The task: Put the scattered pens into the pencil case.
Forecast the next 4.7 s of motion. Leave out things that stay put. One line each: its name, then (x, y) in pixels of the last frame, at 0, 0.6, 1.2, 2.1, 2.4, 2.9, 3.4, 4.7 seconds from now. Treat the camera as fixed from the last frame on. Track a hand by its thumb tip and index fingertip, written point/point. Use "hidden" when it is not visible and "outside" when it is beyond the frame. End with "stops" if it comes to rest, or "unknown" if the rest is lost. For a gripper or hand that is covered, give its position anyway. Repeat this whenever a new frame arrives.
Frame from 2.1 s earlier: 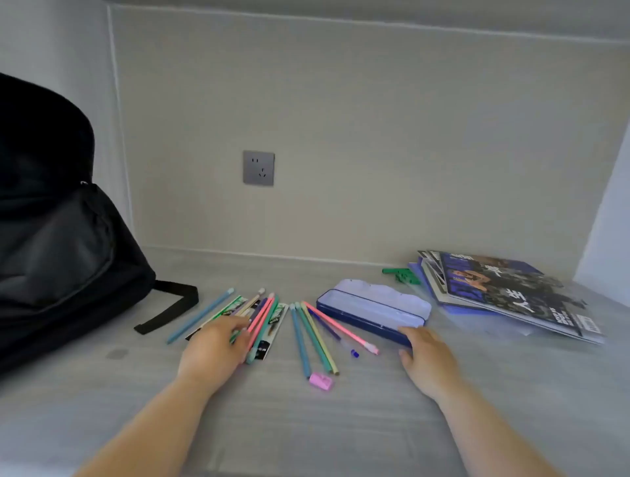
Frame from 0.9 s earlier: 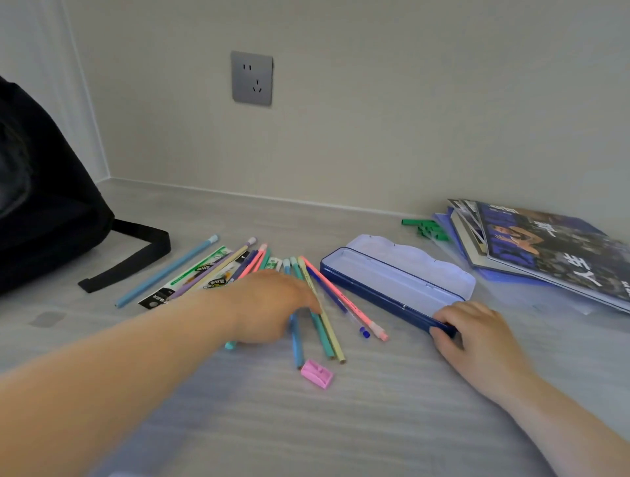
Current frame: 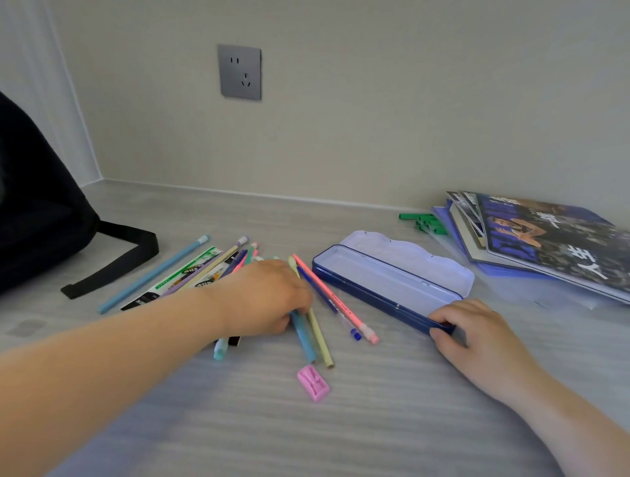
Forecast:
blue pencil case: (390, 284) (390, 284) (390, 284) (390, 284) (412, 289) (395, 293) stops
bunch of blue, green and yellow pencils: (307, 327) (330, 328) (342, 275) (423, 289) (402, 283) (393, 285) stops
pink pencil: (336, 299) (336, 299) (336, 299) (336, 299) (336, 299) (336, 299) (336, 312) (409, 294)
left hand: (293, 305)/(308, 301) (305, 306)/(339, 304) (299, 265)/(328, 255) (422, 288)/(422, 289) (375, 275)/(372, 264) (345, 300)/(347, 278) (323, 288)/(332, 294) (400, 275)/(407, 282)
right hand: (428, 325)/(423, 326) (428, 324)/(420, 322) (433, 326)/(419, 312) (438, 320)/(444, 277) (434, 320)/(445, 275) (444, 326)/(435, 291) (443, 331)/(432, 306) (482, 296)/(478, 280)

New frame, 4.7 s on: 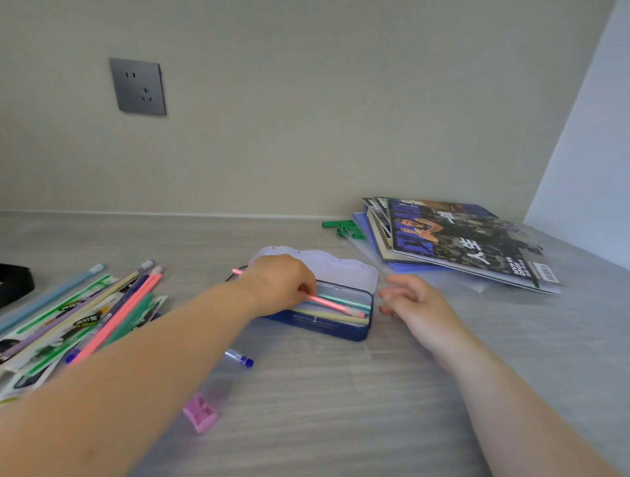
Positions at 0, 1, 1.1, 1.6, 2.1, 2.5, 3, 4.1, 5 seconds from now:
pink pencil: (317, 300) (295, 304) stops
bunch of pink and green pencils: (120, 320) (120, 320) (120, 320) (83, 336) (120, 301) (120, 253) (273, 273) (303, 300) (303, 300)
left hand: (309, 282)/(318, 288) (103, 344)/(102, 320) (111, 354)/(107, 319) (116, 339)/(69, 356) (104, 320)/(101, 331) (113, 263)/(112, 267) (268, 265)/(274, 263) (243, 283)/(259, 261) (245, 269)/(255, 263)
right hand: (381, 293)/(375, 279) (349, 333)/(337, 320) (350, 335)/(338, 322) (350, 332)/(337, 323) (350, 334)/(338, 327) (349, 332)/(338, 323) (371, 304)/(363, 294) (366, 303)/(361, 295) (363, 311)/(355, 299)

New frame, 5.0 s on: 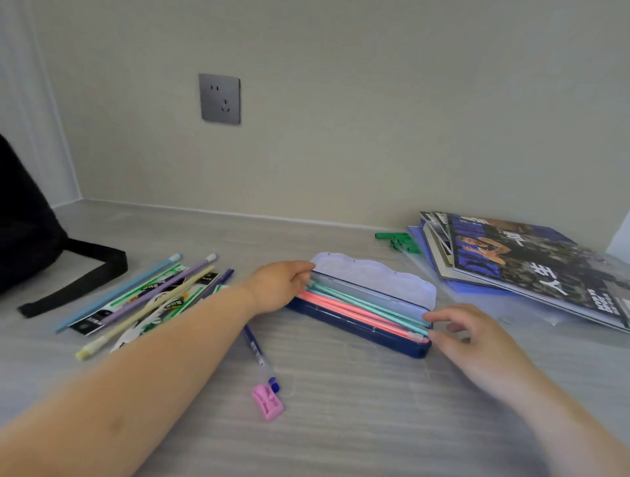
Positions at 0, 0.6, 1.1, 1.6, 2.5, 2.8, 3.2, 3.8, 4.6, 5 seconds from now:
bunch of blue, purple and yellow pencils: (143, 300) (143, 300) (129, 288) (168, 283) (342, 291) (364, 296) (356, 291) (363, 301) (358, 300) (356, 297)
left hand: (305, 272)/(312, 267) (123, 304)/(107, 296) (124, 278)/(111, 301) (163, 296)/(151, 307) (318, 282)/(322, 282) (333, 296)/(344, 273) (295, 277)/(310, 267) (319, 278)/(330, 277) (293, 272)/(307, 267) (294, 274)/(303, 271)
right hand: (423, 328)/(414, 314) (360, 358)/(354, 318) (376, 359)/(365, 339) (385, 357)/(373, 341) (433, 308)/(429, 315) (422, 318)/(416, 302) (416, 323)/(404, 324) (423, 313)/(415, 314) (426, 322)/(408, 302) (415, 323)/(398, 321)

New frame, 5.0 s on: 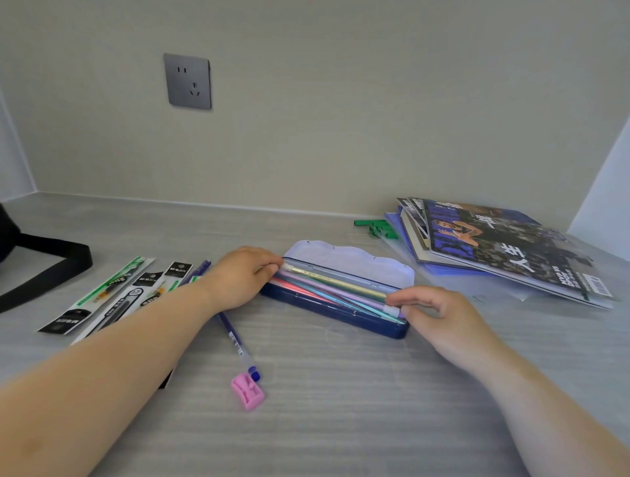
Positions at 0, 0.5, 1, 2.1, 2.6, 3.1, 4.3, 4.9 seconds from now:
blue gel pen: (237, 342) (237, 342) (237, 342) (237, 342) (237, 342) (237, 342) (242, 258) (361, 288)
blue gel pen: (199, 271) (199, 271) (199, 271) (199, 271) (199, 271) (197, 277) (243, 252) (353, 292)
left hand: (273, 262)/(282, 259) (287, 264)/(291, 251) (285, 253)/(291, 264) (159, 286)/(163, 260) (161, 290)/(155, 278) (169, 289)/(175, 282) (234, 266)/(229, 269) (334, 281)/(343, 275)
right hand: (395, 305)/(379, 303) (395, 304)/(379, 297) (392, 305)/(377, 301) (385, 318)/(385, 275) (393, 332)/(379, 311) (390, 331)/(379, 311) (391, 320)/(380, 303) (403, 300)/(396, 281)

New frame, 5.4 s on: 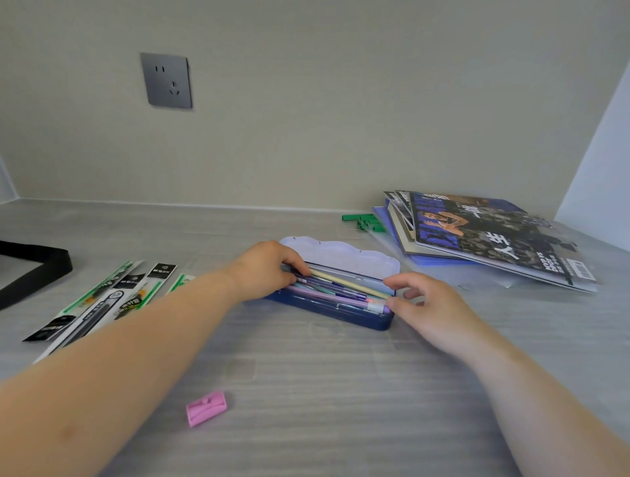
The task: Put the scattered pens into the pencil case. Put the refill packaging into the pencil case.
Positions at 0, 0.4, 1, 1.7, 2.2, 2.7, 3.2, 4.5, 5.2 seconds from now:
blue gel pen: (333, 287) (308, 289) (308, 289) (308, 289) (308, 289) (308, 289) (308, 289) hidden hidden
pink pencil sharpener: (207, 408) (207, 408) (207, 408) (355, 291) (369, 296) stops
bunch of refill packets: (103, 307) (103, 307) (103, 307) (103, 307) (103, 307) (103, 307) (80, 306) (181, 243) (281, 245)
green and white refill packet: (181, 283) (181, 283) (181, 283) (181, 283) (181, 283) (181, 283) (147, 323) (229, 271) (286, 252)
left hand: (289, 273)/(307, 270) (270, 264)/(284, 257) (225, 290)/(245, 255) (232, 290)/(246, 293) (226, 282)/(244, 276) (122, 307)/(87, 285) (158, 322)/(132, 292) (253, 282)/(261, 265) (273, 290)/(271, 255)
right hand: (380, 298)/(374, 279) (380, 299)/(374, 296) (269, 368)/(263, 333) (357, 290)/(356, 291) (377, 285)/(369, 277) (233, 340)/(214, 325) (181, 321)/(167, 272) (199, 219)/(189, 204) (308, 209)/(313, 196)

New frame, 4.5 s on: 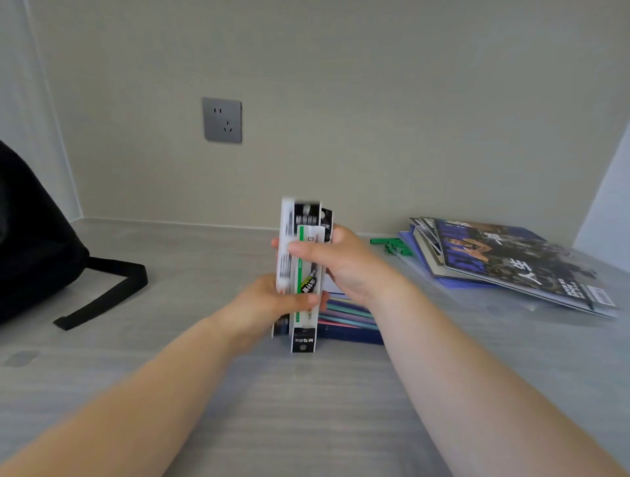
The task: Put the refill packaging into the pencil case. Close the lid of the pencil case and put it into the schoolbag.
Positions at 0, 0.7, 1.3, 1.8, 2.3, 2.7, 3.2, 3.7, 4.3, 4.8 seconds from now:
blue pencil case: (349, 321) (349, 321) (349, 321) (349, 321) (349, 321) (349, 321) (349, 321) (349, 321) (355, 307) (354, 316)
bunch of refill packets: (300, 266) (359, 268) (373, 299) (370, 311) (361, 311) (361, 311) (361, 311) (361, 311) (361, 311) hidden
green and white refill packet: (307, 287) (351, 274) (364, 316) (371, 363) (364, 362) (368, 296) (360, 296) (360, 296) (360, 296) hidden
left hand: (319, 297)/(327, 283) (332, 305)/(334, 275) (337, 294)/(339, 279) (340, 299)/(351, 289) (306, 289)/(312, 273) (296, 285)/(309, 270) (342, 304)/(351, 294) (288, 263)/(286, 253) (274, 239)/(300, 252) (322, 282)/(326, 273)
right hand: (283, 245)/(280, 234) (364, 238)/(369, 227) (395, 285)/(392, 285) (386, 303)/(373, 296) (379, 357)/(366, 342) (383, 285)/(373, 286) (373, 267)/(368, 258) (395, 272)/(401, 260) (414, 257)/(395, 263) (368, 273)/(370, 302)

